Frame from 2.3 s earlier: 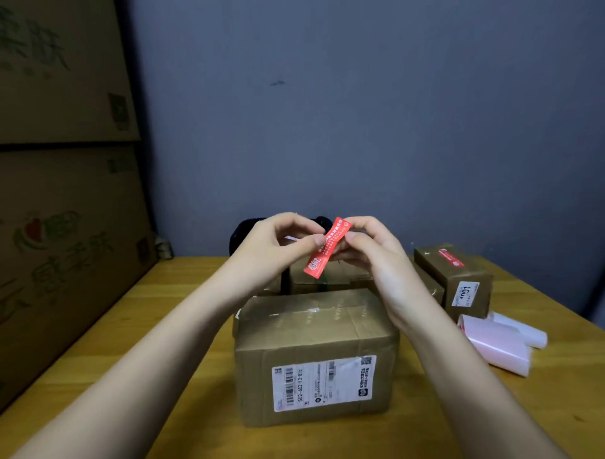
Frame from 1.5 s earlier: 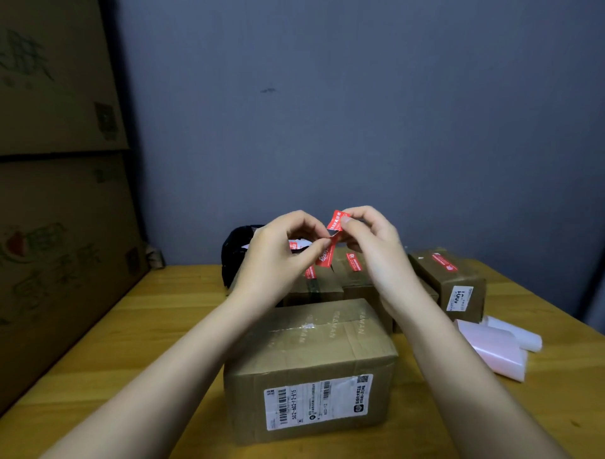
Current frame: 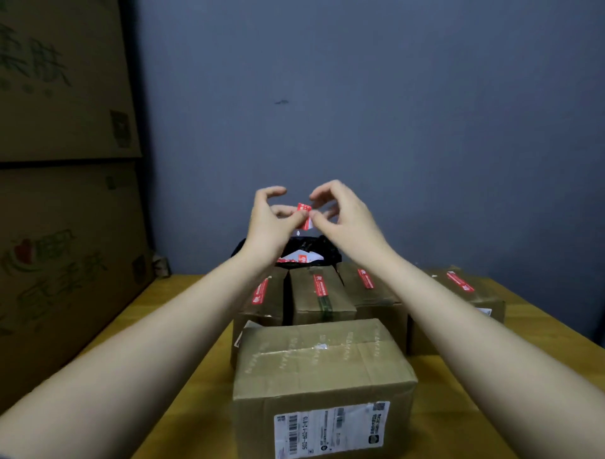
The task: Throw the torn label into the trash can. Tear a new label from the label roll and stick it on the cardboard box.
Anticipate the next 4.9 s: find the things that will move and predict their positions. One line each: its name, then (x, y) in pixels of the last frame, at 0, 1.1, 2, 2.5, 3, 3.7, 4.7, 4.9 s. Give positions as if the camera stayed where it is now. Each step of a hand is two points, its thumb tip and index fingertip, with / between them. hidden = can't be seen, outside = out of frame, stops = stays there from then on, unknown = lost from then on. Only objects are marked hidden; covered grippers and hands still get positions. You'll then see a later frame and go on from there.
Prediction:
roll of red labels on white backing: (520, 382) (520, 382) (520, 382) (517, 377) (502, 375) (500, 380) stops
left hand: (305, 210)/(285, 190) (269, 254)/(269, 256) (458, 268)/(454, 263) (496, 368)/(477, 341) (487, 357)/(477, 338) (475, 368)/(467, 326) (482, 368)/(482, 340) (482, 368)/(481, 339)
right hand: (310, 211)/(310, 203) (288, 242)/(288, 238) (461, 275)/(454, 284) (530, 356)/(538, 362) (504, 367)/(514, 346) (506, 363)/(506, 343) (510, 361)/(509, 351) (508, 360)/(509, 349)

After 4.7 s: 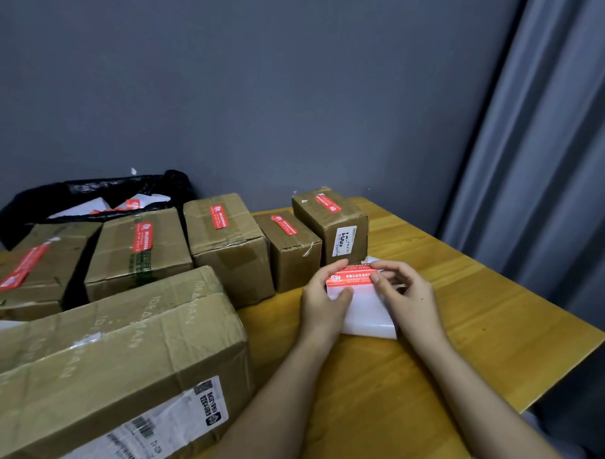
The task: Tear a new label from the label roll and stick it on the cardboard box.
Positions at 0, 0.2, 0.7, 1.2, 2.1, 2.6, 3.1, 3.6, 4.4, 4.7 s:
intact red label: (351, 278) (351, 277) (352, 276) (354, 276) (347, 277) (363, 275) (367, 270) (343, 226) (46, 328) (63, 338)
roll of red labels on white backing: (361, 301) (361, 301) (362, 301) (364, 301) (359, 301) (365, 302) (378, 303) (366, 298) stops
left hand: (349, 288)/(347, 260) (348, 288)/(347, 259) (351, 285)/(347, 259) (353, 287)/(350, 262) (347, 290)/(347, 263) (346, 299)/(349, 265) (364, 289)/(327, 251) (315, 208)/(322, 205) outside outside
right hand: (372, 274)/(370, 265) (370, 274)/(370, 264) (372, 275)/(373, 260) (374, 274)/(374, 263) (370, 278)/(369, 278) (390, 271)/(389, 273) (391, 269)/(393, 267) (379, 219)/(380, 217) (103, 282)/(94, 300) (105, 298)/(111, 312)

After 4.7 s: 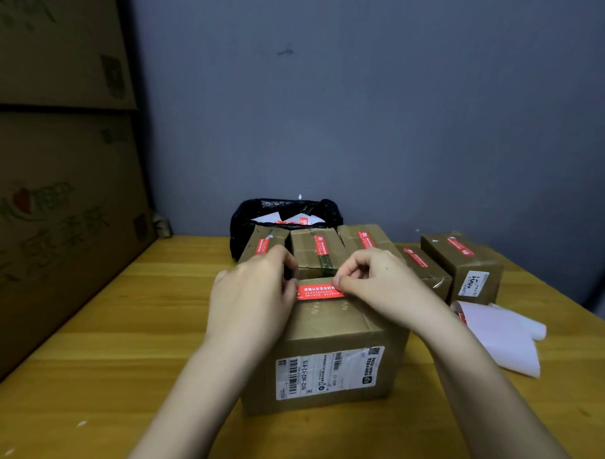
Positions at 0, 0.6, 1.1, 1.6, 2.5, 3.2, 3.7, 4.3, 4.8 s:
intact red label: (317, 292) (318, 297) (318, 297) (315, 298) (316, 298) (318, 297) (318, 297) (245, 215) (123, 193)
large cardboard box with shipping label: (323, 345) (323, 345) (323, 345) (323, 345) (323, 345) (323, 345) (319, 341) (245, 281) (128, 244)
narrow cardboard box with J002 sticker: (263, 245) (263, 245) (263, 245) (263, 245) (263, 245) (263, 245) (263, 245) (258, 263) (254, 279)
left hand: (296, 265)/(295, 253) (299, 273)/(296, 257) (300, 274)/(296, 258) (279, 276)/(286, 257) (321, 336)/(295, 257) (305, 335)/(283, 258) (304, 337)/(266, 262) (163, 316)/(154, 181) (129, 245)/(25, 210)
right hand: (330, 277)/(334, 285) (331, 283)/(334, 292) (331, 285)/(335, 292) (344, 275)/(338, 268) (308, 352)/(328, 267) (322, 333)/(343, 260) (329, 330)/(350, 265) (274, 256)/(293, 188) (227, 256)/(258, 221)

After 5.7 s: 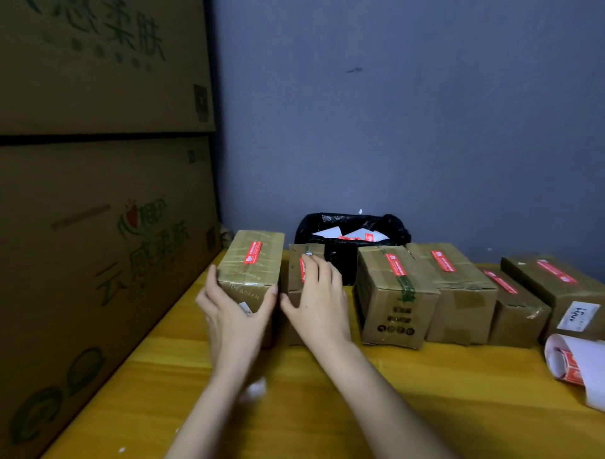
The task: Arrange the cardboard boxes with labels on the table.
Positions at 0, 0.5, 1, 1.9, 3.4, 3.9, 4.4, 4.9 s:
roll of red labels on white backing: (577, 366) (577, 366) (577, 366) (577, 366) (577, 366) (577, 366) outside outside
cardboard box with green tape: (396, 294) (396, 294) (403, 275) (370, 286) (367, 295) stops
medium cardboard box with brown tape: (454, 291) (454, 291) (449, 284) (435, 295) (436, 303) stops
smallest cardboard box: (511, 306) (511, 306) (511, 306) (511, 306) (480, 292) (478, 295) (491, 317) (491, 317)
small cardboard box with white sticker: (562, 296) (562, 296) (562, 296) (562, 296) (542, 301) (568, 305) (559, 312) (559, 312)
left hand: (277, 288)/(213, 263) (262, 285)/(214, 262) (440, 300)/(412, 265) (402, 307)/(373, 283) (521, 327)/(532, 295) (550, 315)/(552, 289) (593, 375)/(579, 370) outside
right hand: (281, 290)/(304, 251) (282, 293)/(305, 255) (457, 279)/(469, 256) (415, 305)/(444, 283) (547, 303)/(569, 282) outside outside outside

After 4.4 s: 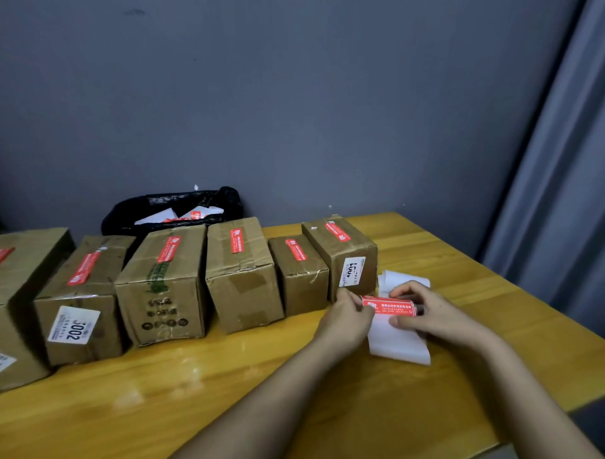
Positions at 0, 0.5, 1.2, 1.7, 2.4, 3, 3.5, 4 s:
roll of red labels on white backing: (394, 322) (405, 301) (399, 338) (401, 337) (435, 291) (421, 295) (414, 292) (415, 291)
left hand: (369, 302)/(361, 301) (388, 284)/(376, 272) (389, 308)/(385, 295) (387, 309)/(383, 297) (420, 283)/(414, 272) (410, 296)/(407, 283) (406, 297)/(400, 286) (399, 296)/(395, 293)
right hand: (389, 324)/(390, 300) (405, 322)/(408, 277) (453, 298)/(435, 286) (432, 275)/(428, 265) (456, 271)/(449, 252) (425, 274)/(414, 269) (420, 270)/(411, 257) (435, 261)/(424, 254)

